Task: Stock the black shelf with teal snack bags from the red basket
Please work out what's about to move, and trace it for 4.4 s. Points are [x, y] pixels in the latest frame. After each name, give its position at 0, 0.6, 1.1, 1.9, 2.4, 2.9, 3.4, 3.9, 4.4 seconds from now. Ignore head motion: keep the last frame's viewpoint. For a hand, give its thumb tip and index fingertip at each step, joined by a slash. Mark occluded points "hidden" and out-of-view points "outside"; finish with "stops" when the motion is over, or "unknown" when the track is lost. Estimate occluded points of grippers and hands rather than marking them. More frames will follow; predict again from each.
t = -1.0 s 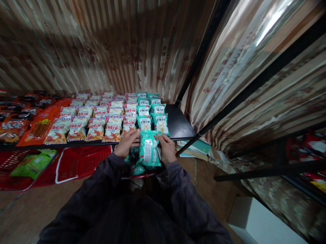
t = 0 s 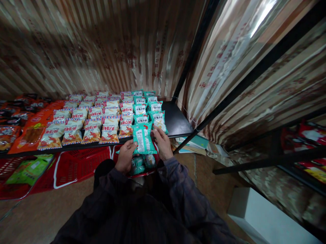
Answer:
teal snack bag: [144, 139] [142, 136] [143, 136] [143, 138] [146, 138] [148, 138] [148, 142] [149, 143] [157, 141]
left hand: [139, 142]/[138, 141] [138, 138]/[136, 138] [143, 141]/[140, 138] [143, 143]/[140, 138] [141, 142]/[142, 138] [141, 144]/[143, 138] [141, 135]/[140, 132] [148, 133]/[145, 132] [153, 131]/[150, 132]
right hand: [154, 130]/[153, 128] [150, 143]/[149, 141] [151, 145]/[151, 140] [151, 149]/[148, 135] [152, 149]/[152, 135] [149, 151]/[153, 136] [159, 148]/[154, 141] [158, 148]/[155, 139] [163, 145]/[161, 137]

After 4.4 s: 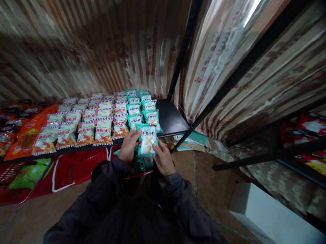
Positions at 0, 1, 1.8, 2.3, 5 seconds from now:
teal snack bag: [148, 141] [153, 135] [168, 110] [168, 94] [157, 96]
left hand: [143, 131]/[141, 132] [154, 139]/[149, 135] [168, 116]/[164, 110] [168, 99]/[164, 95] unknown
right hand: [153, 144]/[152, 137] [160, 138]/[158, 130] [173, 112]/[173, 108] [171, 96]/[172, 93] [160, 104]/[161, 98]

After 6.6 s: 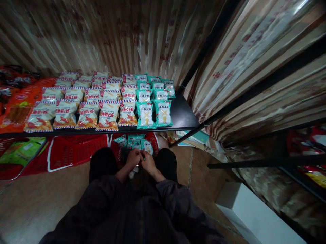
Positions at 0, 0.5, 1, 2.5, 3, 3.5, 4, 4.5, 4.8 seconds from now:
teal snack bag: [147, 146] [148, 146] [143, 149] [147, 153] [142, 135] [142, 134] [144, 131] [150, 126] [146, 125]
left hand: [139, 156]/[142, 153] [147, 150]/[146, 152] [142, 150]/[140, 150] [141, 134]/[138, 138] [131, 121]/[129, 125] [129, 119]/[127, 123] [133, 116]/[130, 120] [144, 132]/[140, 130] [141, 133]/[138, 132]
right hand: [141, 156]/[138, 152] [148, 154]/[146, 150] [150, 148]/[150, 146] [155, 134]/[156, 135] [159, 149]/[155, 145] [156, 148]/[154, 144] [156, 143]/[153, 137] [160, 138]/[158, 133] [157, 138]/[155, 133]

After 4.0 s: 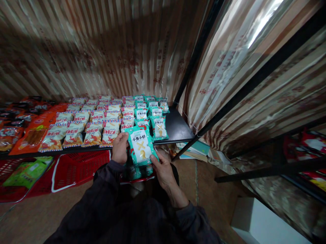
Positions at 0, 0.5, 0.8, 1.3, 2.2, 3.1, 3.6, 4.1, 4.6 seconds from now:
teal snack bag: [141, 145] [146, 140] [143, 140] [140, 139] [136, 146] [140, 157] [148, 150] [147, 144] [143, 137]
left hand: [131, 133]/[129, 136] [141, 146]/[138, 145] [138, 147]/[136, 147] [138, 145]/[135, 135] [131, 143]/[133, 141] [136, 138]/[137, 141] [145, 162]/[147, 158] [143, 161]/[142, 153] [142, 153]/[141, 146]
right hand: [151, 156]/[149, 151] [154, 150]/[154, 146] [152, 151]/[151, 146] [145, 156]/[145, 145] [146, 156]/[145, 152] [150, 147]/[148, 145] [158, 135]/[159, 136] [159, 135]/[157, 135] [154, 148]/[154, 142]

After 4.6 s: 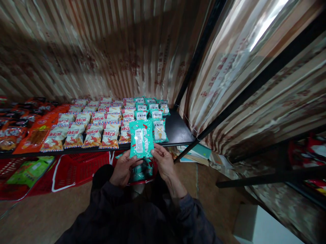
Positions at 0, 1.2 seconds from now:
teal snack bag: [142, 139] [154, 130]
left hand: [139, 155]/[139, 148] [157, 159]/[161, 145]
right hand: [152, 151]/[153, 145] [159, 145]/[160, 137]

